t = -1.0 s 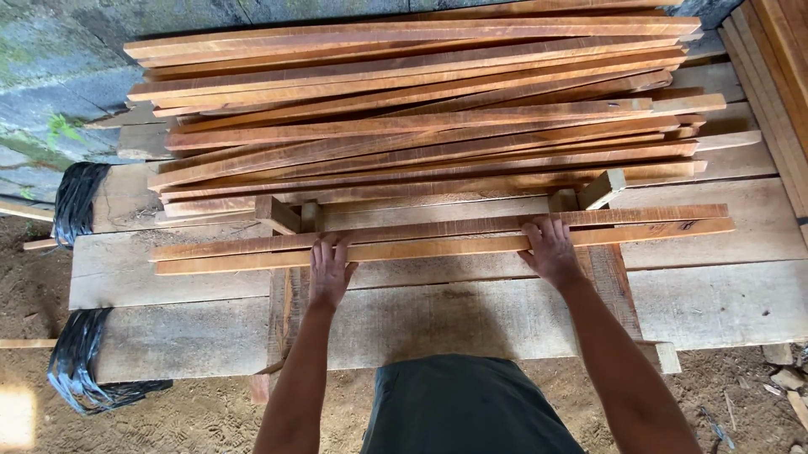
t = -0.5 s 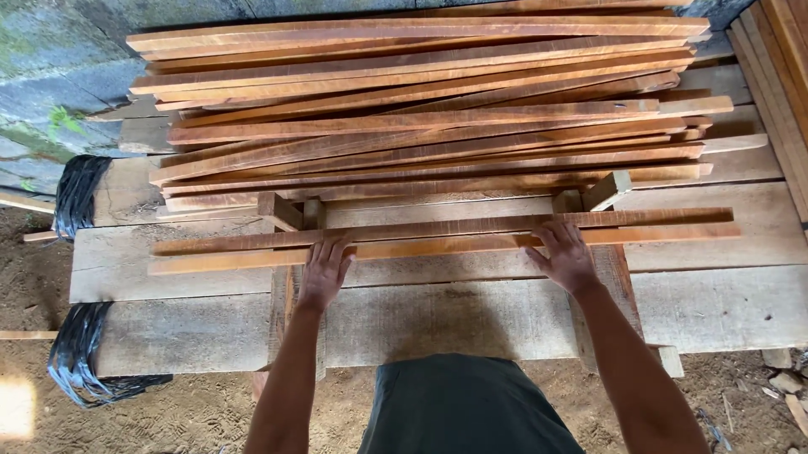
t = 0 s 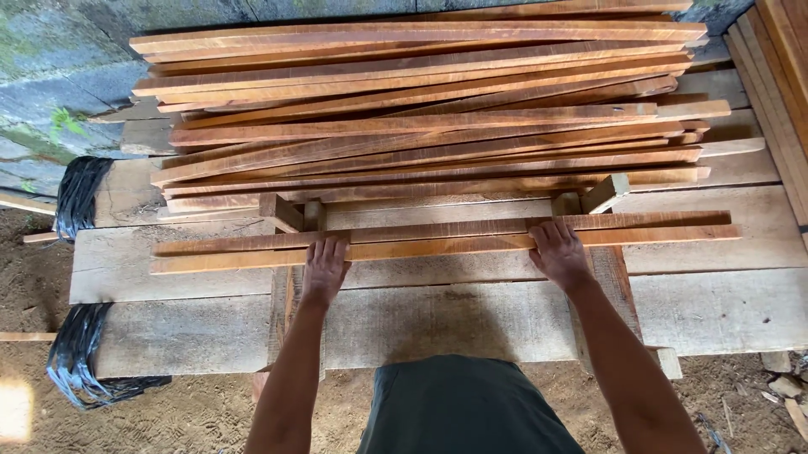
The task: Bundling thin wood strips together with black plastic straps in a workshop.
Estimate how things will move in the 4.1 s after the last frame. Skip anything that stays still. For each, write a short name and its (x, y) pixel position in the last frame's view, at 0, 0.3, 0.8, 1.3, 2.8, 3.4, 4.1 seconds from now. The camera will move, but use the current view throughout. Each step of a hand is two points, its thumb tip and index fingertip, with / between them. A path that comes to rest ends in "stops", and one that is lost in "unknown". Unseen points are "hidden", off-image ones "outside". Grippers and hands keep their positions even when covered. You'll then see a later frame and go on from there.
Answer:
left hand: (348, 263)/(344, 245) (355, 251)/(344, 236) (358, 246)/(352, 227) (411, 247)/(397, 229) (383, 218)/(369, 237) (380, 218)/(371, 233) (377, 206)/(373, 225)
right hand: (531, 245)/(533, 232) (542, 241)/(542, 225) (529, 234)/(534, 216) (466, 243)/(482, 229) (467, 211)/(489, 232) (465, 207)/(487, 226) (467, 196)/(486, 213)

